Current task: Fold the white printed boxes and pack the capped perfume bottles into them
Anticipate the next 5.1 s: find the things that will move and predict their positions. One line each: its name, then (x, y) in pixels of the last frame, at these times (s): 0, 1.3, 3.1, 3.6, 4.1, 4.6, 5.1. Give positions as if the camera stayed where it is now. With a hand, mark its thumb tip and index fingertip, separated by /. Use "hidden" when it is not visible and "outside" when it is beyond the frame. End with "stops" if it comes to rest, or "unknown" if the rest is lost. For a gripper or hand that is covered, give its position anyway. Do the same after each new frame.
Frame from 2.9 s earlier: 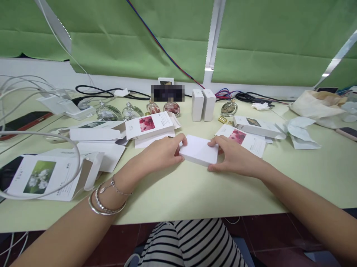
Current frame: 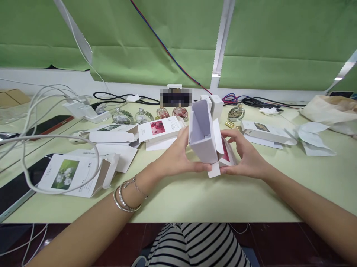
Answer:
plain white cardboard insert: (203, 133) (221, 141) hidden hidden hidden hidden hidden
white box with red flower print: (224, 152) (226, 149) (253, 134) stops
round pink glass perfume bottle: (180, 113) (180, 113) (180, 113) (177, 113) (206, 150) (209, 159) (208, 158)
left hand: (213, 169)/(209, 131) (208, 157)/(224, 147) (205, 166)/(209, 162) (199, 165)/(207, 163) (207, 157)/(205, 142) (207, 166)/(206, 159) (205, 166)/(205, 159)
right hand: (219, 172)/(218, 134) (227, 164)/(221, 128) (243, 127)/(238, 100) (180, 116)/(180, 112) (210, 153)/(213, 151) (182, 110)/(178, 111) (181, 120)/(175, 117)

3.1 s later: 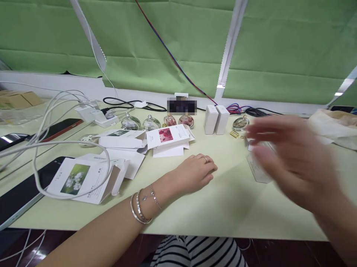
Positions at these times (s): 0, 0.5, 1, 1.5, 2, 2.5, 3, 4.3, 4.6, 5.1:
round pink glass perfume bottle: (186, 121) (185, 121) (215, 159) (218, 168) (216, 168) (216, 168) (218, 169) stops
gold bottle cap: hidden hidden hidden hidden (183, 129) (189, 132) hidden (197, 131) stops
white box with red flower print: (168, 136) (168, 136) (168, 136) (168, 136) (168, 136) (168, 136) (162, 156) (158, 162) stops
left hand: (213, 175)/(217, 171) (208, 174)/(214, 172) (216, 167)/(214, 151) (216, 175)/(215, 168) (215, 175)/(214, 168) (215, 175)/(213, 170) (215, 175)/(214, 169) (217, 175)/(219, 166) (217, 174)/(219, 169) (217, 174)/(220, 165)
right hand: (258, 141)/(253, 116) (187, 123)/(188, 119) (219, 162)/(222, 161) (192, 119)/(187, 120) (188, 127)/(183, 124) (192, 137)/(187, 135) (190, 137)/(180, 140) (209, 155)/(201, 148) (214, 150)/(210, 151) (225, 155)/(219, 153)

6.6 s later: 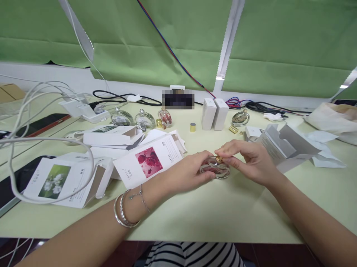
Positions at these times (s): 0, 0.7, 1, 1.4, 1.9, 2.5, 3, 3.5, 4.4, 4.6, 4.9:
white box with red flower print: (283, 149) (283, 149) (283, 149) (283, 149) (283, 149) (283, 149) (283, 149) (267, 146) (228, 161) stops
gold bottle cap: (192, 127) (192, 127) (192, 127) (203, 123) (224, 155) (219, 158) (220, 158) (220, 160) (199, 167) (204, 171) (205, 179)
left hand: (214, 175)/(218, 164) (215, 175)/(216, 166) (213, 175)/(215, 168) (212, 176)/(216, 169) (212, 177)/(217, 169) (214, 176)/(212, 170) (214, 177)/(217, 163) (215, 181)/(219, 171) (219, 174)/(220, 158) (218, 173)/(223, 163) (227, 186)/(225, 155)
right hand: (225, 158)/(218, 159) (225, 143)/(215, 139) (198, 124)/(188, 118) (203, 125)/(196, 123) (234, 155)/(222, 144) (224, 176)/(220, 153) (242, 181)/(244, 161) (278, 156)/(276, 140) (241, 170)/(238, 155) (238, 172)/(238, 159) (237, 172)/(237, 158)

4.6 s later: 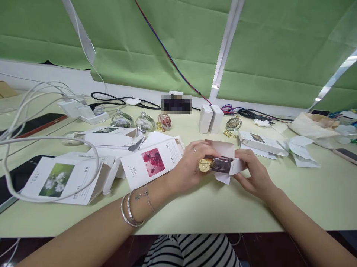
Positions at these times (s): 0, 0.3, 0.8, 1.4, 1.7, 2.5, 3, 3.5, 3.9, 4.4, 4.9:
round pink glass perfume bottle: (220, 165) (219, 165) (225, 161) (226, 157) (225, 163) (228, 160) hidden hidden hidden hidden hidden
gold bottle cap: (205, 165) (207, 170) (216, 161) (212, 153) (214, 161) (227, 159) hidden hidden hidden hidden hidden
left hand: (216, 169)/(220, 160) (224, 179)/(222, 152) (219, 170)/(218, 166) (215, 163)/(214, 157) (216, 170)/(218, 168) (220, 170)/(226, 161) (216, 165)/(225, 160) (215, 161)/(220, 151) (214, 159)/(216, 154) (213, 161)/(214, 145) (212, 155)/(215, 148)
right hand: (233, 170)/(232, 157) (232, 169)/(232, 157) (233, 169)/(234, 155) (233, 168)/(235, 154) (232, 171)/(235, 157) (235, 171)/(238, 158) (234, 171)/(227, 153) (233, 169)/(244, 151) (234, 170)/(237, 155) (232, 168)/(236, 153) (232, 169)/(244, 160)

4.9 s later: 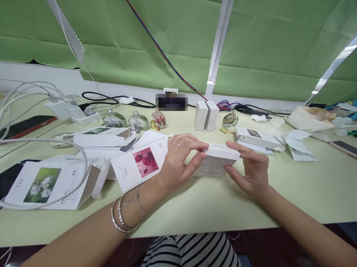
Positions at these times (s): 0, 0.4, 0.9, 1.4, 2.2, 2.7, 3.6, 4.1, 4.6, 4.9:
white box with red flower print: (215, 161) (217, 161) (216, 161) (217, 161) (201, 138) (190, 115) stops
white box with red flower print: (144, 162) (144, 162) (144, 162) (144, 162) (144, 162) (144, 162) (163, 158) (205, 158) stops
left hand: (205, 153)/(208, 146) (203, 153)/(206, 149) (203, 154)/(210, 152) (202, 152)/(210, 151) (195, 160)/(204, 165) (205, 178)/(212, 187) (208, 187)/(214, 197) (204, 165)/(198, 145) (202, 169)/(197, 143) (202, 169)/(197, 143)
right hand: (227, 166)/(238, 157) (238, 161)/(235, 152) (239, 157)/(234, 154) (239, 157)/(233, 155) (207, 148)/(209, 137) (186, 122)/(189, 111) (184, 163)/(176, 146) (219, 177)/(210, 151) (226, 167)/(218, 147) (230, 171)/(220, 146)

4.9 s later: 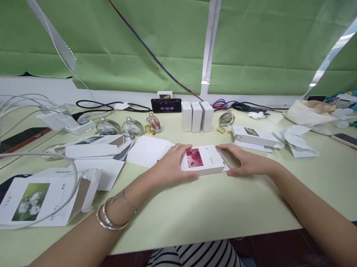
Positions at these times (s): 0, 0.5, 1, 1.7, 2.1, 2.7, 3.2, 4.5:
white box with red flower print: (202, 160) (203, 160) (203, 161) (205, 163) (224, 152) (223, 146) (245, 152) (245, 152)
plain white cardboard insert: (148, 151) (148, 151) (148, 151) (148, 151) (144, 151) (177, 152) (200, 156) (205, 172)
left hand: (197, 174)/(193, 147) (198, 176)/(193, 148) (198, 176)/(192, 147) (202, 179)/(196, 148) (181, 151)/(173, 142) (183, 155)/(186, 144) (193, 167)/(199, 163) (177, 161)/(185, 164)
right hand: (228, 174)/(217, 147) (225, 171)/(220, 154) (224, 171)/(221, 156) (220, 165)/(210, 145) (231, 147)/(232, 150) (226, 156)/(222, 159) (208, 173)/(204, 151) (209, 183)/(202, 158)

